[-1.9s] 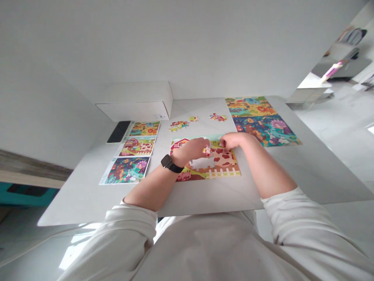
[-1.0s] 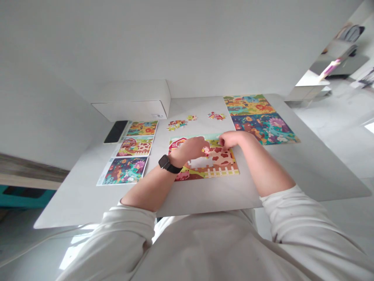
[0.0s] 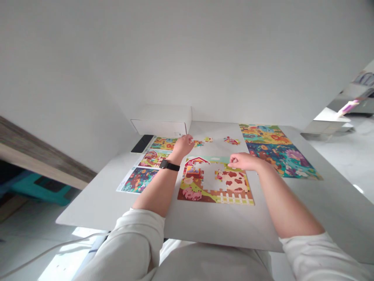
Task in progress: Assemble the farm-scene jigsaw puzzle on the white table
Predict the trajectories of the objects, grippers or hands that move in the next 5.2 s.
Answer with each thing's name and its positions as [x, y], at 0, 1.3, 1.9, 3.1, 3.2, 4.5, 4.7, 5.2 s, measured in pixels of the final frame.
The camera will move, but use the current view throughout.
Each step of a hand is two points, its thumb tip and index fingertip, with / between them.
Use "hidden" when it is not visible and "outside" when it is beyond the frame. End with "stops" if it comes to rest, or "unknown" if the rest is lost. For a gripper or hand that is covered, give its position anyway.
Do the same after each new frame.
red and brown puzzle piece: [192, 141] [201, 144] [214, 155] [210, 168] [209, 170] [206, 174] stops
left hand: [194, 144]/[194, 141] [202, 142]/[200, 142] [213, 150]/[212, 153] [205, 164]/[206, 165] [204, 166]/[205, 168] [203, 179]/[199, 173] stops
right hand: [229, 166]/[231, 166] [223, 156]/[223, 156] [218, 154]/[220, 155] [214, 166]/[214, 164] [214, 169]/[213, 168] [215, 169]/[214, 168] [218, 173]/[217, 171] [218, 176]/[218, 173]

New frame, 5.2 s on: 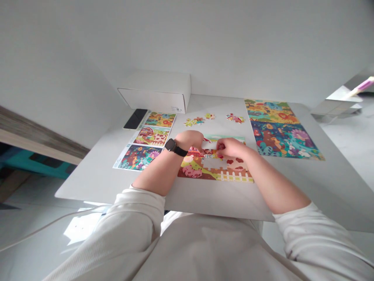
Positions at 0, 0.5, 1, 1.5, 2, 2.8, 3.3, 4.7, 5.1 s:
lime green puzzle piece: [190, 123] [190, 123] [190, 123] [190, 122] [185, 123] [217, 127] [220, 129] [218, 134] [219, 140]
left hand: [202, 156]/[199, 149] [202, 154]/[200, 148] [181, 115]/[181, 115] [190, 124]/[185, 122] [183, 128]/[181, 119] [215, 125]/[212, 122] [216, 134]/[211, 133] [215, 130]/[213, 131] [215, 138]/[213, 139]
right hand: [218, 154]/[218, 152] [218, 154]/[218, 152] [215, 154]/[216, 150] [214, 151]/[217, 150] [214, 150]/[217, 150] [219, 133]/[220, 134] [224, 127]/[227, 131] [222, 133]/[224, 135] [223, 140]/[224, 139]

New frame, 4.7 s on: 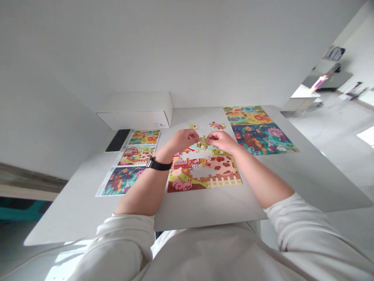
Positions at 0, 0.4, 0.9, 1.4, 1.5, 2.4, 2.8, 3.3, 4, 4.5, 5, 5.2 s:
lime green puzzle piece: [202, 143] [205, 148] [206, 151] [206, 152] [205, 151] [207, 152] [207, 153] [207, 153] [204, 154] stops
left hand: [198, 140]/[198, 141] [201, 147]/[199, 149] [202, 150]/[200, 152] [202, 152]/[199, 152] [201, 151]/[199, 149] [203, 156]/[206, 151] [203, 155]/[206, 150] [200, 151]/[202, 145] [184, 139]/[184, 133] [183, 138]/[182, 136] [183, 140]/[181, 133] [183, 137]/[180, 133]
right hand: [205, 142]/[208, 143] [208, 148]/[209, 147] [210, 152]/[209, 149] [211, 152]/[210, 150] [211, 153]/[210, 150] [211, 155]/[213, 151] [212, 154]/[212, 151] [211, 155]/[213, 152] [209, 149]/[210, 149] [208, 144]/[209, 146] stops

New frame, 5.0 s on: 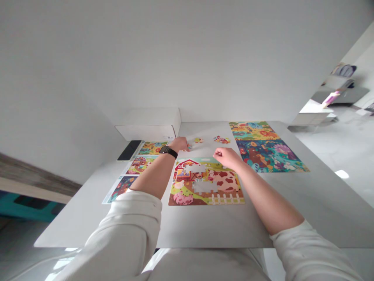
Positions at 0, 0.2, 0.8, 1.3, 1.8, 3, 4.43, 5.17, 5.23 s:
teal patterned puzzle piece: [188, 148] [188, 147] [198, 164] [205, 173] [205, 175] [200, 182] stops
left hand: [188, 152]/[187, 145] [189, 150]/[186, 146] [197, 159]/[192, 158] [202, 171]/[198, 172] [204, 175]/[201, 174] [194, 183]/[193, 182] [194, 185]/[203, 181] stops
right hand: [214, 156]/[214, 158] [214, 156]/[214, 158] [212, 164]/[214, 165] [208, 171]/[212, 174] [208, 172]/[211, 175] [205, 185]/[202, 176] [207, 192]/[206, 187] [209, 190]/[211, 189] [209, 190]/[211, 189]

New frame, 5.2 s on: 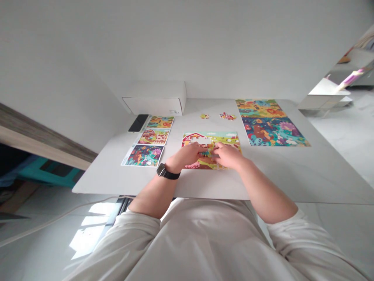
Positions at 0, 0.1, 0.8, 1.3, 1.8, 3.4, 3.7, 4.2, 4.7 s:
left hand: [200, 154]/[207, 150] [200, 154]/[208, 151] [204, 157]/[208, 152] [205, 158]/[208, 150] [205, 157]/[207, 149] [204, 143]/[204, 143] [194, 113]/[186, 123] [186, 110]/[181, 121] [189, 108]/[187, 120]
right hand: [213, 158]/[214, 158] [213, 158]/[214, 158] [214, 159]/[213, 156] [215, 159]/[213, 154] [214, 161]/[212, 154] [211, 159]/[208, 156] [216, 127]/[214, 127] [206, 119]/[205, 116] [207, 117]/[207, 117]

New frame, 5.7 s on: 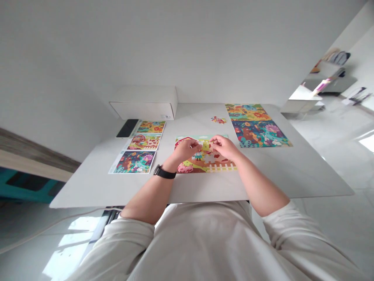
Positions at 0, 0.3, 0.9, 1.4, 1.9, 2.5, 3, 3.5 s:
yellow-green and pink puzzle piece: [206, 146] [207, 146] [207, 154] [205, 156] [206, 157] [207, 158] [207, 158] [210, 159]
left hand: [202, 146]/[197, 151] [202, 148]/[197, 153] [201, 150]/[195, 156] [200, 155]/[196, 158] [203, 157]/[196, 158] [201, 158]/[196, 158] [201, 158]/[196, 158] [207, 162]/[214, 162]
right hand: [210, 144]/[210, 143] [210, 145]/[210, 143] [210, 153]/[211, 152] [209, 154]/[210, 154] [209, 155]/[209, 154] [213, 159]/[210, 156] [213, 160]/[214, 161] [220, 161]/[217, 164]

